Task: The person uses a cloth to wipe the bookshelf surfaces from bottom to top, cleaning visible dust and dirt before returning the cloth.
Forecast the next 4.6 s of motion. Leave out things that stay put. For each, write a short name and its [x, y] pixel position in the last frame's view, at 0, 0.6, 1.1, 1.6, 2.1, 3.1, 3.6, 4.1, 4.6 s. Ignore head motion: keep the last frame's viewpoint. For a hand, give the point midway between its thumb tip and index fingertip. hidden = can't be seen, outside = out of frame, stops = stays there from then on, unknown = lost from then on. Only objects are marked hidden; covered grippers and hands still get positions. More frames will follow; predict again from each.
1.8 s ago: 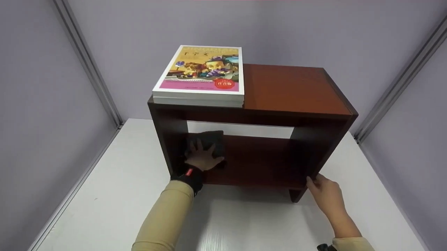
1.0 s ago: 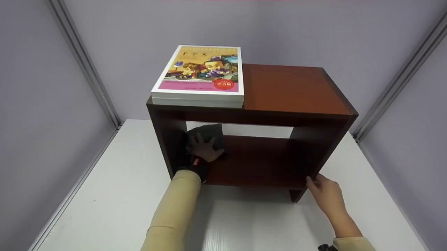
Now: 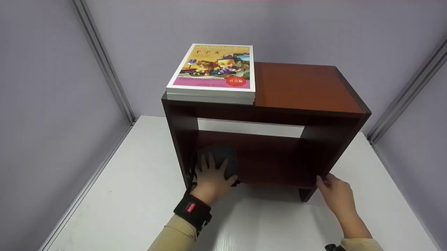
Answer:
dark gray and yellow cleaning cloth: [217, 163] [219, 158] [224, 143] [225, 137] [229, 144] [237, 157] [239, 141] [241, 143] [245, 161]
left hand: [230, 165] [234, 158] [237, 147] [238, 141] [242, 150] [252, 160] [255, 143] [252, 142] [262, 167]

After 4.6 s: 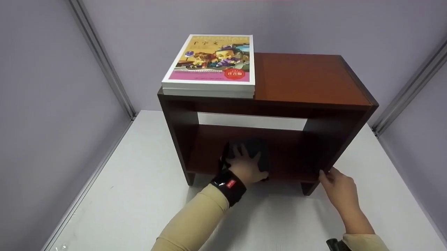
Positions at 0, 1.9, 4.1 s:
dark gray and yellow cleaning cloth: [247, 155] hidden [270, 144]

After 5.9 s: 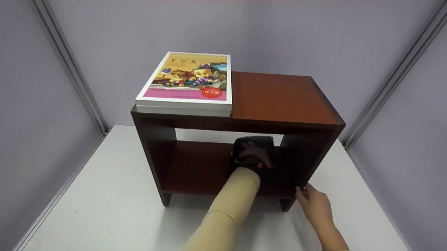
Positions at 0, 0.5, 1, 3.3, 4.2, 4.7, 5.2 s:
dark gray and yellow cleaning cloth: [254, 151] [262, 159] hidden hidden [208, 149] [195, 147] [197, 148]
left hand: [255, 142] [273, 160] unknown

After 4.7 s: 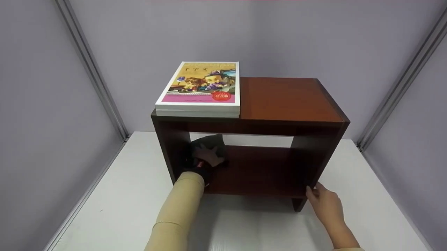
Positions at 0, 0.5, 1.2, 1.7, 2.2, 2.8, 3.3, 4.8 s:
dark gray and yellow cleaning cloth: [208, 150] [210, 151] [241, 153] [272, 159] [277, 160] [253, 158] [230, 157] [225, 161]
left hand: [221, 151] [218, 145] [250, 154] [278, 160] [285, 162] [267, 162] [244, 161] [240, 164]

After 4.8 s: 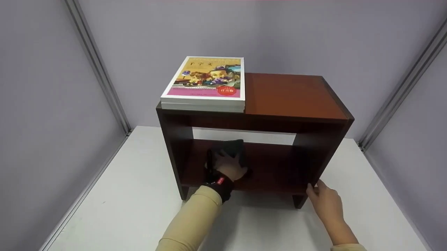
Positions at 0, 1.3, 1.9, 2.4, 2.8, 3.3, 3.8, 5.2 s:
dark gray and yellow cleaning cloth: [228, 157] [280, 170] [241, 172] [210, 171] [206, 170] [202, 170] [206, 171] [172, 139]
left hand: [242, 160] [295, 174] [255, 175] [223, 172] [215, 171] [176, 142] [158, 98] [154, 96]

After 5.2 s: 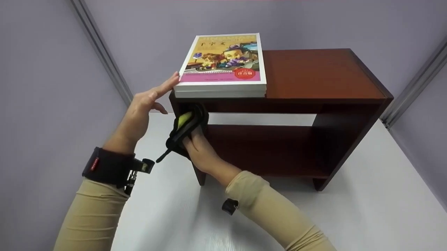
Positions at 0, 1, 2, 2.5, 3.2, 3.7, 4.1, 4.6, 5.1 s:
dark gray and yellow cleaning cloth: [188, 128] [195, 153] [186, 128] [182, 124] [195, 144] [195, 146] [188, 130] [183, 123] [186, 128]
right hand: [179, 129] [188, 155] [180, 121] [179, 108] [196, 132] [196, 136] [188, 119] [185, 103] [190, 116]

